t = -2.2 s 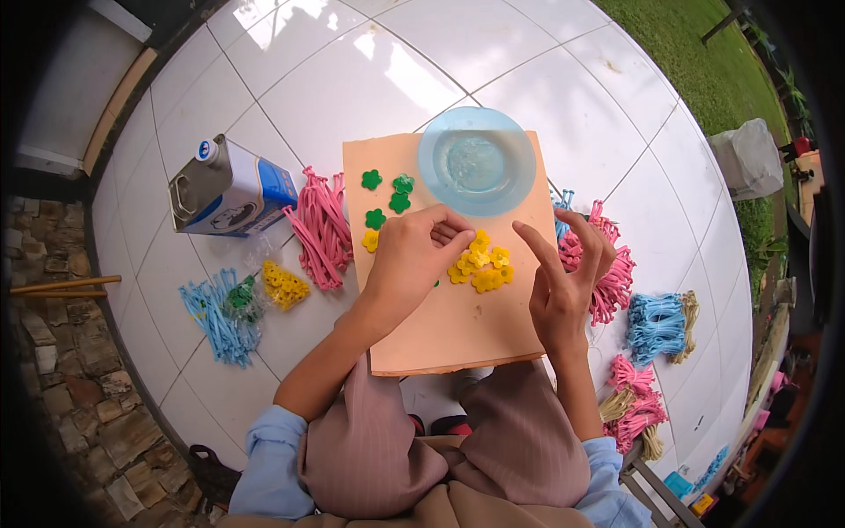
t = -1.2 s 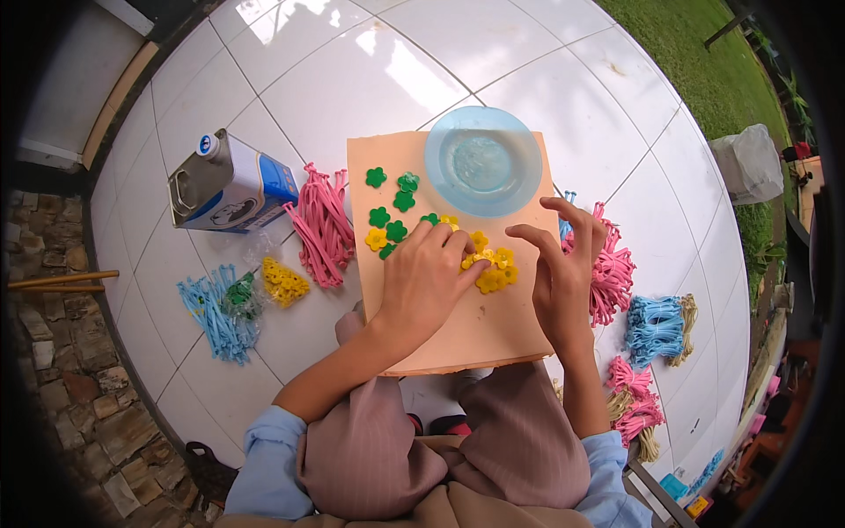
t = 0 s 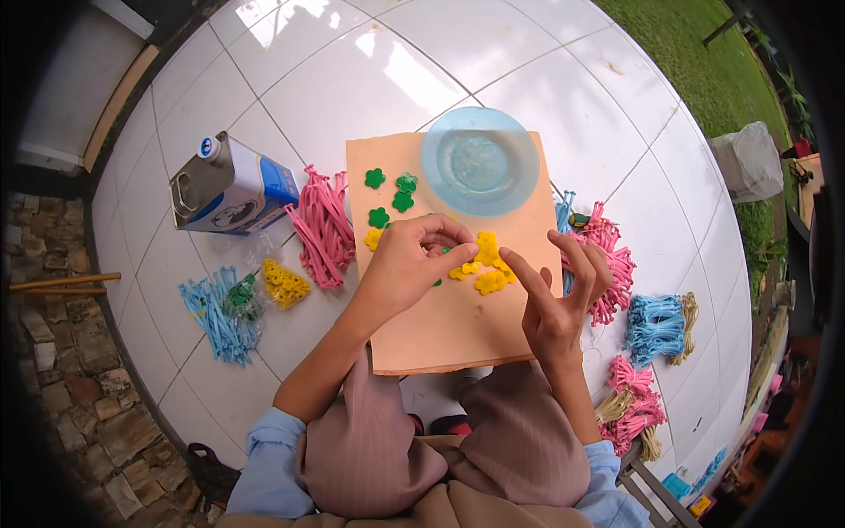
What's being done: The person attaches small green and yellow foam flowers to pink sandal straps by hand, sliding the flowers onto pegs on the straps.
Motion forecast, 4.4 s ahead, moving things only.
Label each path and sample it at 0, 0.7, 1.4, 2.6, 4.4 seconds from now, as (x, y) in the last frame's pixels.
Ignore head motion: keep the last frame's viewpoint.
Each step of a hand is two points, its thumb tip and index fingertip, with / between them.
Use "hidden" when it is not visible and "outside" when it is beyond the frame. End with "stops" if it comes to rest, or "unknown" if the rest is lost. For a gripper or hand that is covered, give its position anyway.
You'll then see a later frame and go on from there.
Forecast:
yellow foam flower: (486, 246) (459, 308) stops
left hand: (469, 250)/(465, 244) (443, 264)/(432, 259) (466, 259)/(465, 249) (423, 229)/(425, 227) (480, 284)/(478, 267)
right hand: (544, 275)/(505, 256) (507, 198)/(478, 183) (525, 279)/(496, 265) (501, 187)/(475, 176) (537, 211)/(519, 181)

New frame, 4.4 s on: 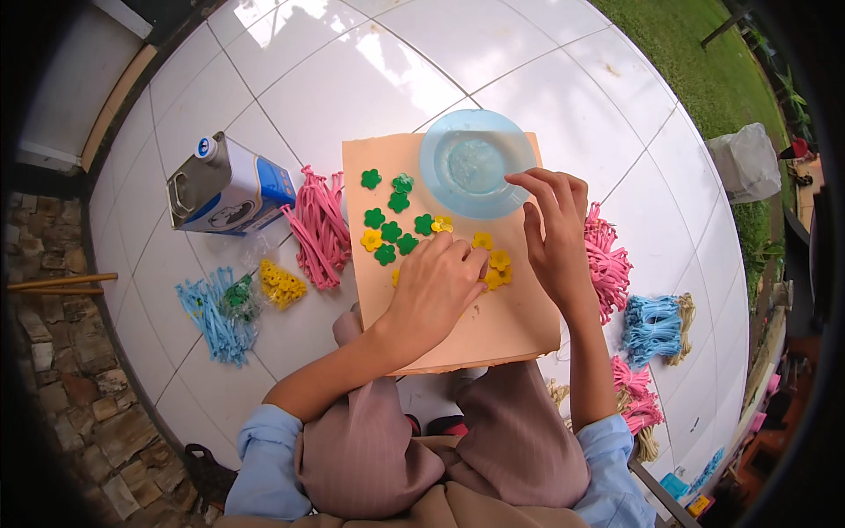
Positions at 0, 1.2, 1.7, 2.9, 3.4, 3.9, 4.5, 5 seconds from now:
yellow foam flower: hidden (487, 225) (518, 233) stops
yellow foam flower: hidden hidden hidden (458, 215) (503, 237) (521, 263) stops
yellow foam flower: hidden hidden hidden hidden hidden hidden (450, 235) (443, 218)
left hand: (476, 285)/(474, 269) (474, 223)/(469, 216) (508, 218)/(510, 210) (444, 215)/(442, 206) (492, 230)/(487, 227) (494, 268)/(495, 254) (444, 236)/(435, 223) (431, 215)/(431, 203)
right hand: (534, 213)/(516, 182) (557, 249)/(522, 223) (519, 267)/(533, 238) (515, 231)/(488, 212) (575, 263)/(559, 234) (577, 266)/(576, 244) (501, 181)/(468, 163) (505, 202)/(478, 190)

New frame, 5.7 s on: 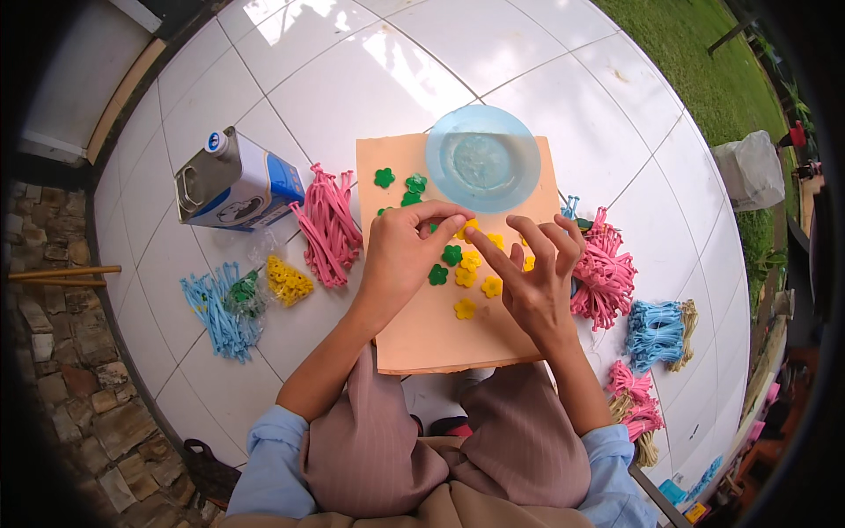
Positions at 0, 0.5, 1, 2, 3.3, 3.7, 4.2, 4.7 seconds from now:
yellow foam flower: (469, 226) (480, 236) (491, 247) stops
yellow foam flower: (491, 286) (491, 286) (495, 284) (473, 214) (491, 307) stops
left hand: (459, 221)/(462, 214) (506, 257)/(500, 249) (487, 290)/(489, 273) (459, 215)/(457, 209) (187, 238)/(171, 269) (331, 246)/(319, 234) (271, 276)/(264, 252) (170, 385)/(153, 318)
right hand: (518, 252)/(478, 233) (576, 275)/(572, 253) (518, 232)/(527, 195) (488, 258)/(484, 225) (244, 213)/(233, 174) (355, 251)/(365, 229) (285, 269)/(291, 231) unknown

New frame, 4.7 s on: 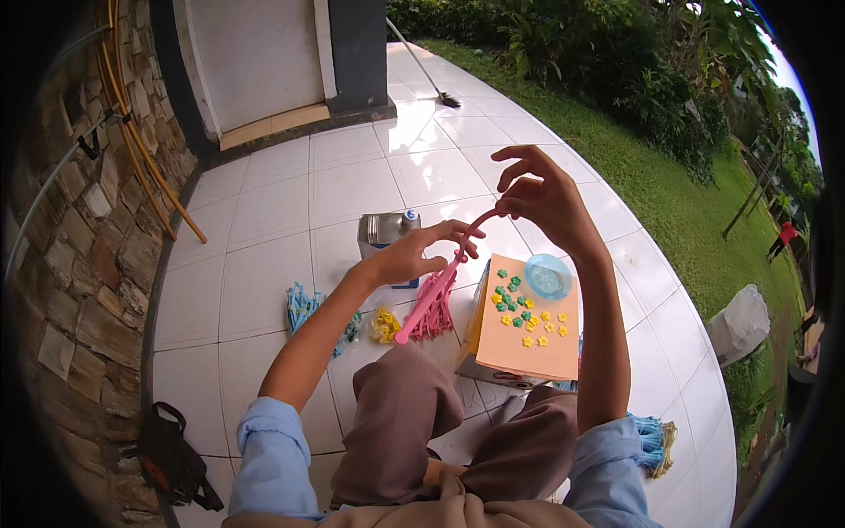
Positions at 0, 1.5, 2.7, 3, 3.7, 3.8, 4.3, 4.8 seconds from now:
pair of pink sandal straps: (438, 281) (518, 292) (449, 293) (454, 291) (480, 282) (480, 282) (499, 277) (512, 286)
green foam flower: (522, 301) hidden hidden hidden (514, 298) (515, 298) (528, 283) (514, 282)
left hand: (449, 267)/(477, 240) (491, 287)/(502, 304) (461, 268)/(461, 277) (474, 271)/(470, 278) (508, 299)/(498, 281) (509, 299)/(499, 279) (500, 275)/(512, 288) (501, 284)/(511, 296)
right hand: (501, 203)/(497, 160) (579, 306)/(606, 243) (521, 335)/(517, 302) (523, 331)/(516, 301) (530, 295)/(554, 258) (528, 296)/(552, 257) (538, 271)/(571, 226) (525, 273)/(551, 230)

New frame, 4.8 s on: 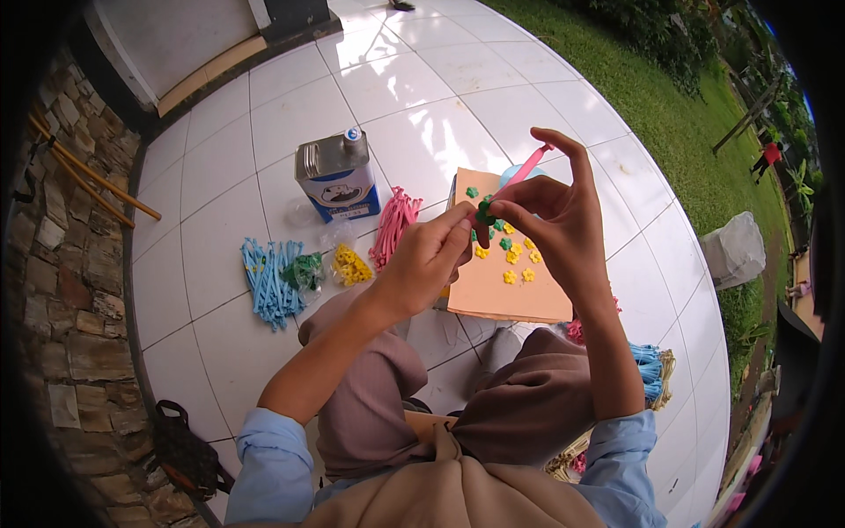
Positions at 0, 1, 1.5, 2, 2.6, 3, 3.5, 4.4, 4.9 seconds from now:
pair of pink sandal straps: (481, 222) (459, 238) (420, 206) (358, 178) (358, 185) (402, 271) (397, 215) (415, 225) (430, 234)
green foam flower: (485, 210) (483, 211) (436, 159) (322, 127) (360, 231) (392, 307) hidden hidden hidden
yellow foam flower: (510, 277) (510, 277) (510, 277) (510, 277) (510, 277) (510, 277) (510, 277) (499, 264) (472, 264)
left hand: (463, 221)/(480, 234) (469, 221)/(478, 238) (423, 179)/(448, 191) (334, 126)/(349, 125) (279, 150)/(307, 161) (398, 273)/(412, 241) (395, 209)/(386, 221) (440, 233)/(413, 231) (457, 257)/(437, 236)
right hand: (496, 207)/(531, 141) (479, 220)/(509, 147) (513, 171)/(546, 112) (367, 273)/(400, 187) (408, 246)/(421, 176) (468, 281)/(473, 197) (528, 240)/(546, 193) (504, 272)/(514, 233) (478, 280)/(498, 233)

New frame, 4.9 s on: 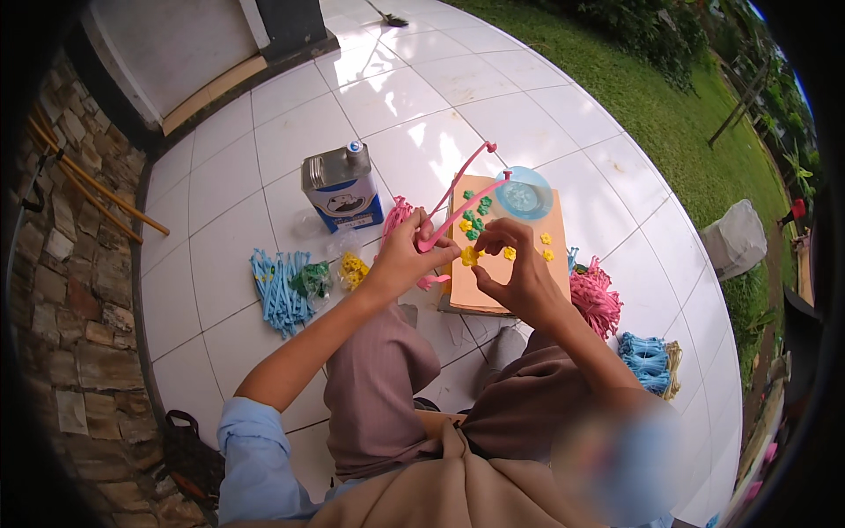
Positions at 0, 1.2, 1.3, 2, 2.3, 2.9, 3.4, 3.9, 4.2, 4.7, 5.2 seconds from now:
pair of pink sandal straps: (429, 231) (434, 226) (434, 226) (439, 226) (439, 225) (433, 224) (333, 201) (317, 257) (304, 265) (284, 288) (288, 283)
yellow foam flower: (469, 256) (471, 211) (471, 211) (471, 210) (471, 208) hidden hidden (329, 257) (311, 263) (283, 283) (288, 275)
left hand: (455, 251)/(436, 233) (450, 226)/(433, 225) (450, 227)/(432, 227) (454, 232)/(436, 236) (449, 227)/(431, 234) (448, 225)/(431, 222) (309, 189)/(285, 182) (289, 230)/(297, 235) (288, 264)/(290, 259) (268, 289)/(267, 282) (381, 242)/(382, 233)
right hand: (476, 271)/(490, 224) (482, 211)/(517, 187) (482, 211)/(517, 187) (479, 207)/(514, 190) (491, 201)/(522, 189) (464, 189)/(505, 162) (367, 210)/(392, 209) (329, 261)/(336, 238) (303, 265)/(314, 249) (297, 286)/(290, 259) (402, 247)/(409, 235)

